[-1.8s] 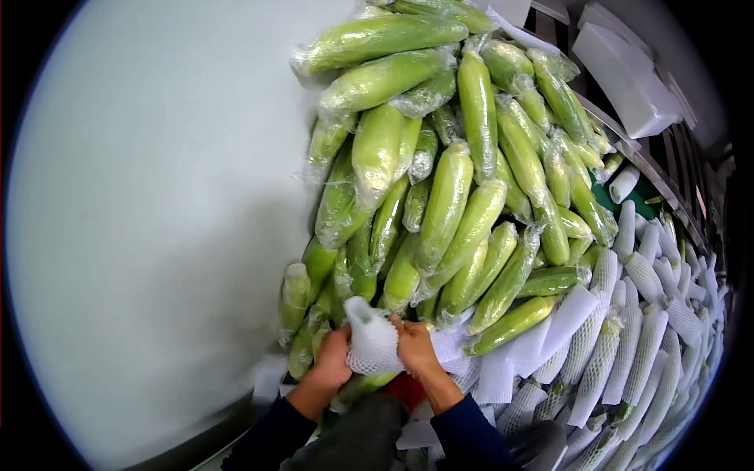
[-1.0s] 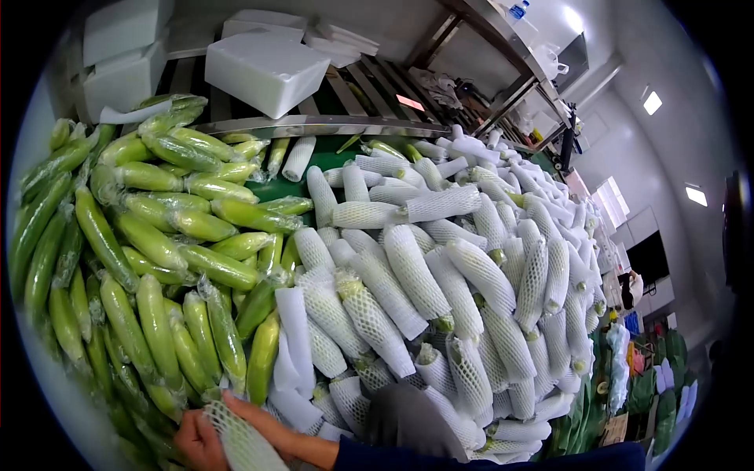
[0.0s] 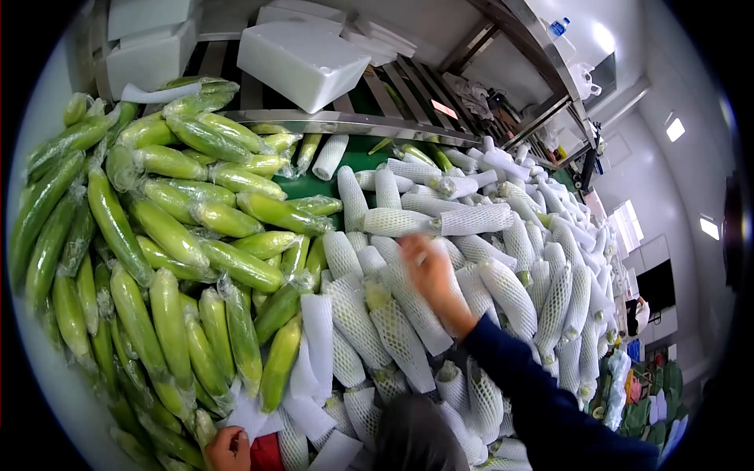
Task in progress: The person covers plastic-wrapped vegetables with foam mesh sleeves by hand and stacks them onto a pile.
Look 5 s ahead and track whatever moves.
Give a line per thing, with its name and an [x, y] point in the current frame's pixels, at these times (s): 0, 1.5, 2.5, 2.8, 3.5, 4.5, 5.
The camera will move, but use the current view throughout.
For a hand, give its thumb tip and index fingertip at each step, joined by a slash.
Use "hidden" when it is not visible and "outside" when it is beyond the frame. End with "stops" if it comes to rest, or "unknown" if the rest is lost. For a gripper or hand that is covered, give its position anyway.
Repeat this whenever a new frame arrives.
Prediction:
white foam mesh sleeve: [303, 371] [302, 452] [130, 327] [141, 361] [247, 444] hidden hidden
plastic-wrapped green vegetable: [137, 324] [137, 324] [147, 322] [157, 347] [238, 436] hidden hidden
left hand: [244, 435]/[240, 429] [226, 415]/[219, 397] [122, 346]/[129, 338] [136, 373]/[135, 362] [193, 427]/[200, 423] [249, 427]/[242, 417] [308, 388]/[296, 380]
right hand: [403, 252]/[405, 251] [289, 416]/[292, 429] [97, 275]/[110, 268] [106, 310]/[137, 320] [220, 407]/[200, 394] [454, 224]/[458, 216] [333, 350]/[345, 328]

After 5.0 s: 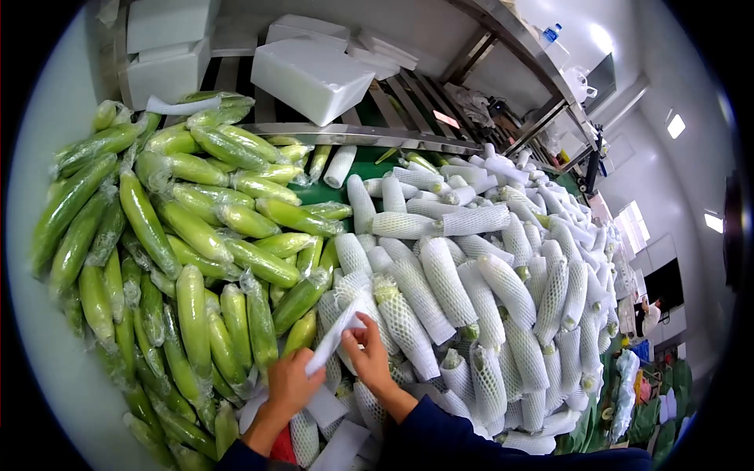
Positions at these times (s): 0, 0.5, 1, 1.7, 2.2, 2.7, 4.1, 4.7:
white foam mesh sleeve: [336, 334] [331, 413] [306, 392] [211, 344] [274, 421] [469, 204] hidden [438, 160]
plastic-wrapped green vegetable: [193, 320] [193, 320] [193, 320] [199, 344] [271, 425] [476, 202] hidden hidden
white foam mesh sleeve: hidden hidden hidden hidden hidden [262, 414] [235, 422] [262, 453]
left hand: [322, 370]/[311, 363] [287, 377]/[289, 374] [223, 363]/[238, 372] [183, 342]/[189, 343] [231, 408]/[233, 407] [235, 403]/[229, 393] [203, 430]/[206, 422] [228, 406]/[225, 411]
right hand: [345, 336]/[357, 316] [305, 356]/[295, 367] [286, 342]/[259, 356] [186, 303]/[187, 307] [261, 411]/[252, 399] [492, 199]/[493, 196] [252, 421]/[241, 413] [244, 397]/[234, 401]

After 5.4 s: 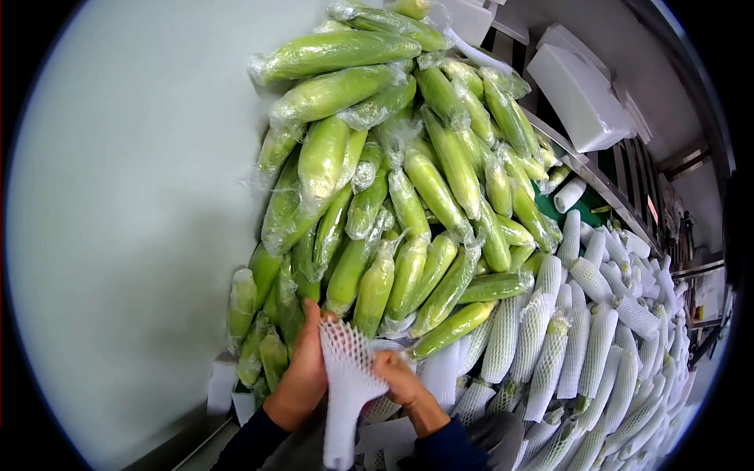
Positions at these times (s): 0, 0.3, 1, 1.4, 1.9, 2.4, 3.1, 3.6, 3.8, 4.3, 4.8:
white foam mesh sleeve: [346, 386] [380, 328] [347, 332] [363, 349] [391, 343] [630, 290] hidden hidden hidden hidden hidden
plastic-wrapped green vegetable: [375, 290] [375, 290] [359, 341] [362, 347] [386, 346] [622, 291] hidden hidden hidden hidden hidden
white foam mesh sleeve: [439, 377] [439, 377] [439, 377] [439, 377] [439, 377] [439, 377] [442, 374] [444, 371] [437, 422] [395, 390] [393, 281]
left hand: [309, 303]/[337, 327] [363, 315]/[377, 316] [341, 327]/[348, 322] [352, 338]/[347, 322] [395, 336]/[403, 334] [410, 349]/[405, 347] [434, 385]/[435, 367] [377, 363]/[379, 347] [411, 362]/[415, 335] [403, 331]/[398, 332] [394, 283]/[400, 282]
right hand: [375, 357]/[373, 367] [406, 267]/[394, 279] [385, 323]/[373, 329] [380, 336]/[362, 338] [417, 352]/[408, 337] [626, 290]/[615, 284] [445, 376]/[452, 357] [434, 376]/[437, 368] [458, 363]/[443, 371] [436, 334]/[414, 333] [425, 245]/[421, 249]

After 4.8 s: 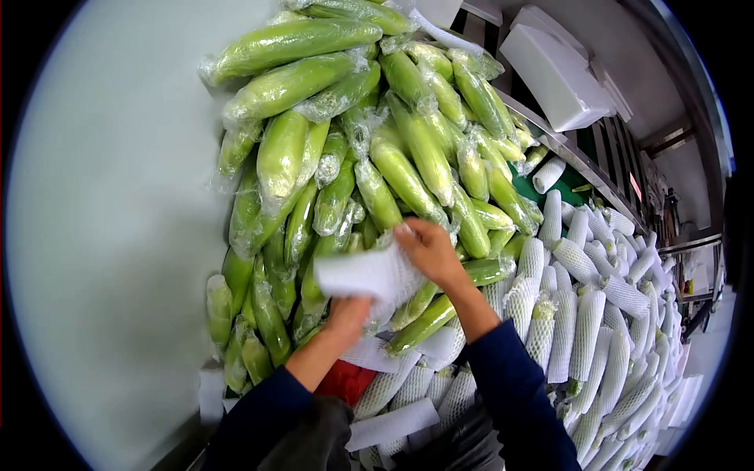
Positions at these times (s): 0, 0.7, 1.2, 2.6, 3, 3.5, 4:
white foam mesh sleeve: [368, 276] [346, 330] [454, 284] hidden hidden hidden hidden
plastic-wrapped green vegetable: [383, 280] [344, 338] [443, 298] hidden hidden hidden hidden
white foam mesh sleeve: [371, 354] [371, 354] [371, 354] [367, 351] [378, 388] [409, 391] [414, 392]
left hand: [368, 278]/[374, 276] [337, 318]/[342, 317] [386, 326]/[386, 320] [350, 373]/[351, 358] [387, 396]/[379, 388] [438, 345]/[429, 340] [438, 348]/[424, 347]
right hand: [396, 237]/[393, 241] [376, 336]/[382, 320] [472, 313]/[457, 301] [394, 381]/[401, 359] [420, 363]/[421, 345] [456, 336]/[442, 326] [455, 339]/[435, 334]

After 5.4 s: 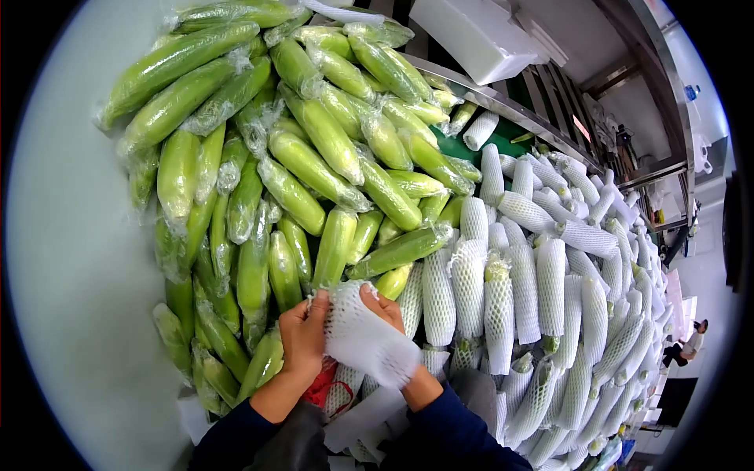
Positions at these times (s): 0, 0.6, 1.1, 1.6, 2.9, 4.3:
white foam mesh sleeve: [365, 334] [306, 336] [281, 334] [276, 362] hidden hidden
plastic-wrapped green vegetable: [357, 318] [300, 340] [284, 338] [262, 360] hidden hidden
left hand: [322, 296]/[331, 315] [280, 318]/[290, 315] [291, 329]/[298, 317] [278, 336]/[280, 319] [354, 357]/[343, 347] [317, 337]/[325, 326]
right hand: [365, 291]/[350, 302] [331, 316]/[330, 310] [321, 324]/[322, 307] [333, 330]/[304, 325] [386, 344]/[402, 345] [393, 355]/[386, 339]

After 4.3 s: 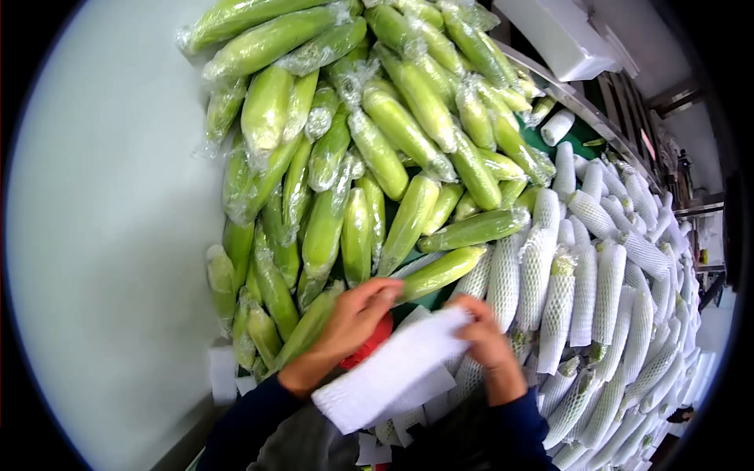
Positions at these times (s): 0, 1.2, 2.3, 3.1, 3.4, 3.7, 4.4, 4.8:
white foam mesh sleeve: [391, 367] [401, 300] [401, 323] [423, 276] [458, 271] [661, 229] hidden hidden
plastic-wrapped yellow-green vegetable: [441, 273] [441, 273] [400, 329] [417, 279] [450, 277] [655, 233] hidden hidden
white foam mesh sleeve: hidden hidden hidden hidden [368, 318] [386, 301] [416, 355] [516, 345]
left hand: [389, 299]/[397, 290] [388, 292]/[384, 285] [391, 280]/[382, 284] [393, 277]/[399, 288] [421, 285]/[424, 280] [406, 325]/[403, 314] [442, 287]/[437, 291] [482, 277]/[477, 283]
right hand: [463, 329]/[457, 312] [420, 276]/[420, 276] [419, 278]/[405, 280] [431, 293]/[421, 286] [478, 283]/[460, 273] [657, 243]/[648, 233] [457, 280]/[444, 295] [504, 269]/[486, 295]

